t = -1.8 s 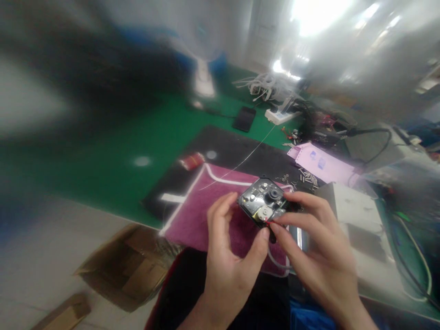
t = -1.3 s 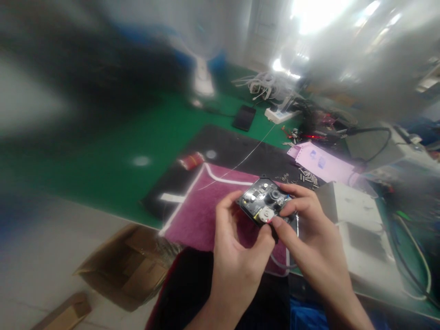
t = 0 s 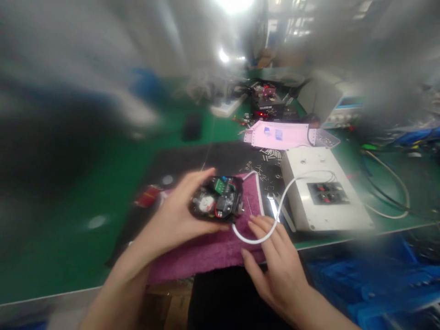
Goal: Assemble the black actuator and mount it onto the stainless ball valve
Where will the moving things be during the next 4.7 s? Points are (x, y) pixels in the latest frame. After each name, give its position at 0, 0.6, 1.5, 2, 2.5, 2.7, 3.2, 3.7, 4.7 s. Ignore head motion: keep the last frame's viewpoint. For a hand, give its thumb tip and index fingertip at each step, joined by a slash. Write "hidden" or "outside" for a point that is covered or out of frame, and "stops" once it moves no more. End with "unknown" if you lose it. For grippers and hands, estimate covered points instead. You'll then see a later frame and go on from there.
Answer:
black actuator with stainless ball valve: (217, 199) (210, 181) (219, 203) (220, 205) (223, 205) (222, 212) (227, 201) (235, 202) (236, 202)
left hand: (227, 221)/(217, 171) (219, 200)/(208, 170) (228, 223)/(219, 175) (233, 231)/(205, 179) (234, 234)/(207, 177) (230, 236)/(201, 183) (224, 221)/(225, 202) (239, 225)/(226, 192) (232, 222)/(231, 203)
right hand: (251, 252)/(248, 227) (226, 210)/(227, 190) (326, 245)/(313, 236) (323, 157)/(323, 162) (254, 223)/(254, 180) (233, 235)/(231, 182) (240, 222)/(245, 172) (254, 215)/(255, 187) (228, 230)/(249, 180)

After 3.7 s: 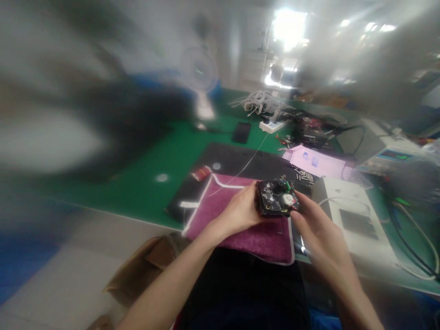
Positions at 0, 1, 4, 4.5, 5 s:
black actuator with stainless ball valve: (277, 199) (277, 199) (275, 215) (268, 206) (266, 209)
left hand: (276, 217)/(270, 189) (266, 215)/(270, 200) (258, 228)/(265, 216) (264, 228)/(252, 186) (268, 230)/(250, 181)
right hand: (294, 213)/(297, 193) (270, 216)/(295, 185) unknown

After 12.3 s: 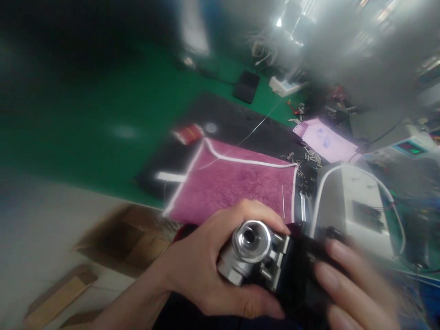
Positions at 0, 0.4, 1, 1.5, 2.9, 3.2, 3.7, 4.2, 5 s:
black actuator with stainless ball valve: (285, 266) (284, 262) (284, 198) (289, 191) (278, 208) (282, 199) (282, 193) (273, 187) (272, 185)
left hand: (282, 324)/(284, 231) (277, 309)/(279, 224) (260, 194)/(268, 188) (260, 187)/(269, 181) (265, 211)/(289, 224) (268, 203)/(319, 232) (264, 205)/(315, 239) (248, 212)/(284, 237) (255, 186)/(258, 163)

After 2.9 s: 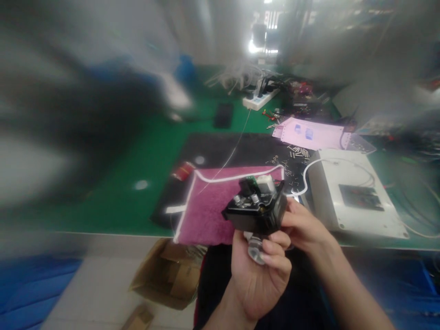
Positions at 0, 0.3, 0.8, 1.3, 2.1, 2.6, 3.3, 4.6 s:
black actuator with stainless ball valve: (256, 213) (258, 204) (260, 198) (252, 194) (256, 192) (254, 198) (255, 194) (273, 198)
left hand: (250, 217)/(268, 224) (249, 209)/(297, 226) (248, 212)/(291, 233) (235, 222)/(270, 238) (240, 197)/(236, 177) (236, 202)/(235, 181) (243, 215)/(230, 178) (272, 183)/(259, 157)
right hand: (272, 220)/(266, 207) (268, 204)/(263, 198) (261, 205)/(275, 183) (254, 198)/(264, 178) (266, 198)/(271, 182) (265, 204)/(270, 183) (266, 203)/(273, 183) (296, 203)/(291, 197)

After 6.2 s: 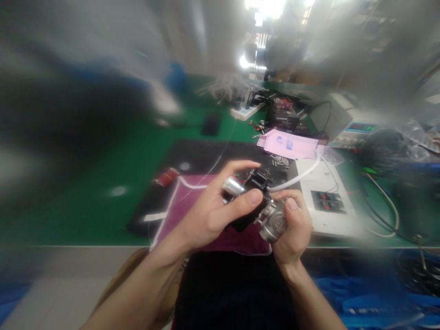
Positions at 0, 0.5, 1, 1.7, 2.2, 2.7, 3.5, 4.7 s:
black actuator with stainless ball valve: (256, 202) (259, 200) (242, 195) (246, 194) (246, 192) (248, 191) (249, 194) (244, 191)
left hand: (262, 196)/(259, 169) (267, 196)/(266, 168) (255, 197)/(263, 173) (262, 191)/(268, 175) (260, 184)/(266, 172) (260, 176)/(267, 166) (262, 186)/(267, 168) (257, 171)/(259, 170)
right hand: (290, 200)/(276, 201) (295, 199)/(279, 198) (237, 228)/(260, 204) (235, 223)/(259, 202) (242, 216)/(259, 200) (247, 220)/(263, 203) (248, 222)/(265, 204) (264, 199)/(259, 197)

